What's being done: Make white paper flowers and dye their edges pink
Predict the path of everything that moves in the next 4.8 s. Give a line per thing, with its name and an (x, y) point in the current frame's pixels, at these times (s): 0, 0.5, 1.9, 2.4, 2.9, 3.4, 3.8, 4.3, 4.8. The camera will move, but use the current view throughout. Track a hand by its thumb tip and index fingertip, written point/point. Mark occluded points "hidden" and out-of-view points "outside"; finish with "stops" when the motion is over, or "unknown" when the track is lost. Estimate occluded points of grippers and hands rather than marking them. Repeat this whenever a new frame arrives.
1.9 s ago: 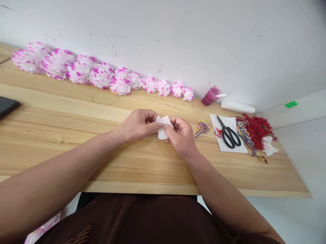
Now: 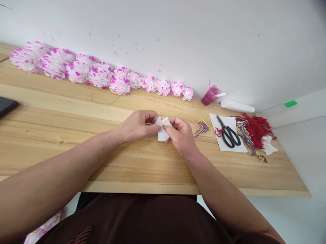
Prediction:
left hand: (164, 129)/(161, 128) (162, 127)/(160, 125) (165, 125)/(161, 124) (164, 123)/(160, 124) (163, 126)/(161, 124) (164, 126)/(161, 124) (162, 119)/(160, 117) (164, 128)/(165, 120) (162, 127)/(162, 114)
right hand: (162, 126)/(165, 128) (163, 125)/(166, 127) (163, 124)/(166, 125) (163, 124)/(165, 125) (162, 124)/(165, 125) (162, 123)/(166, 125) (164, 123)/(168, 125) (167, 127)/(163, 122) (171, 128)/(162, 119)

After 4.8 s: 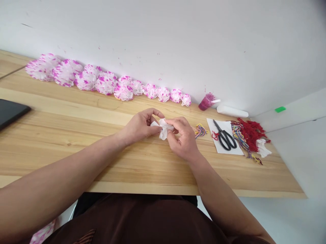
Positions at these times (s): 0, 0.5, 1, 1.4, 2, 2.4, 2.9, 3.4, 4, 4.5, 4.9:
left hand: (163, 130)/(162, 119) (164, 125)/(158, 121) (164, 125)/(159, 122) (163, 124)/(158, 121) (163, 124)/(157, 122) (164, 127)/(160, 123) (162, 130)/(162, 127) (164, 129)/(161, 124) (167, 130)/(163, 123) (168, 125)/(162, 122) (166, 120)/(158, 123)
right hand: (171, 131)/(163, 123) (168, 128)/(168, 117) (172, 126)/(172, 115) (166, 128)/(169, 117) (161, 130)/(168, 116) (166, 127)/(169, 117) (159, 132)/(164, 121) (164, 129)/(165, 127) (166, 126)/(168, 127) (170, 127)/(169, 127) (164, 131)/(168, 117)

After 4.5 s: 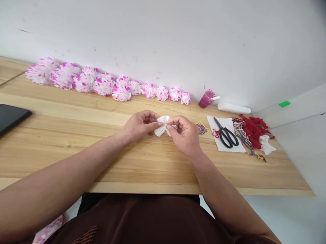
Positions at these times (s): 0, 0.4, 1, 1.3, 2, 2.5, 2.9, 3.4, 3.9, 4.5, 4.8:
left hand: (166, 124)/(160, 121) (164, 119)/(156, 122) (165, 122)/(156, 124) (167, 121)/(157, 124) (166, 122)/(162, 129) (167, 124)/(162, 131) (166, 127)/(163, 131) (167, 125)/(164, 132) (167, 124)/(164, 132) (165, 130)/(164, 132) (165, 131)/(164, 132)
right hand: (168, 126)/(167, 126) (162, 130)/(166, 116) (167, 127)/(163, 126) (166, 127)/(163, 125) (174, 124)/(166, 124) (174, 125)/(166, 127) (166, 128)/(163, 129) stops

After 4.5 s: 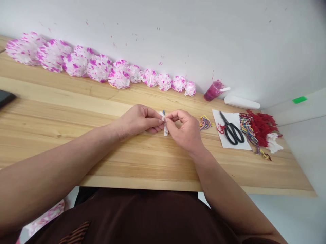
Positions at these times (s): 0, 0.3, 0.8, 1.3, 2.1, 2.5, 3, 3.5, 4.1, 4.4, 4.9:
left hand: (167, 123)/(165, 124) (167, 124)/(165, 125) (167, 124)/(164, 126) (166, 121)/(164, 126) (164, 120)/(159, 126) (166, 118)/(161, 121) (165, 118)/(161, 121) (164, 120)/(159, 123) (164, 120)/(161, 122) (164, 120)/(159, 123) (164, 120)/(158, 122)

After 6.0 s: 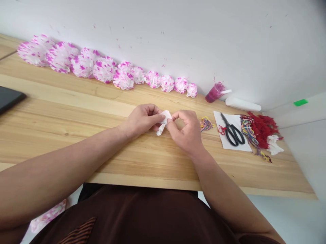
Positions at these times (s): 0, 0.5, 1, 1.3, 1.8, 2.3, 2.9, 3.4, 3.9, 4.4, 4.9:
white tissue paper flower: (165, 121) (168, 117) (168, 118) (168, 118) (168, 114) (169, 114) (168, 113) (170, 114) (170, 114) (169, 114) (171, 114)
left hand: (168, 118)/(162, 118) (168, 117)/(160, 116) (168, 117)/(159, 116) (169, 117)/(160, 116) (170, 111)/(160, 113) (167, 116)/(160, 114) (169, 116)/(160, 115) (170, 119)/(161, 118) (169, 118)/(160, 119) (171, 119)/(162, 119) (168, 119)/(162, 120)
right hand: (171, 120)/(172, 125) (173, 117)/(175, 121) (173, 118)/(174, 120) (174, 116)/(175, 120) (174, 115)/(174, 118) (172, 117)/(173, 119) (173, 117)/(174, 122) (175, 116)/(175, 120) (171, 119)/(173, 118) (172, 117)/(173, 122) (171, 119)/(174, 108)

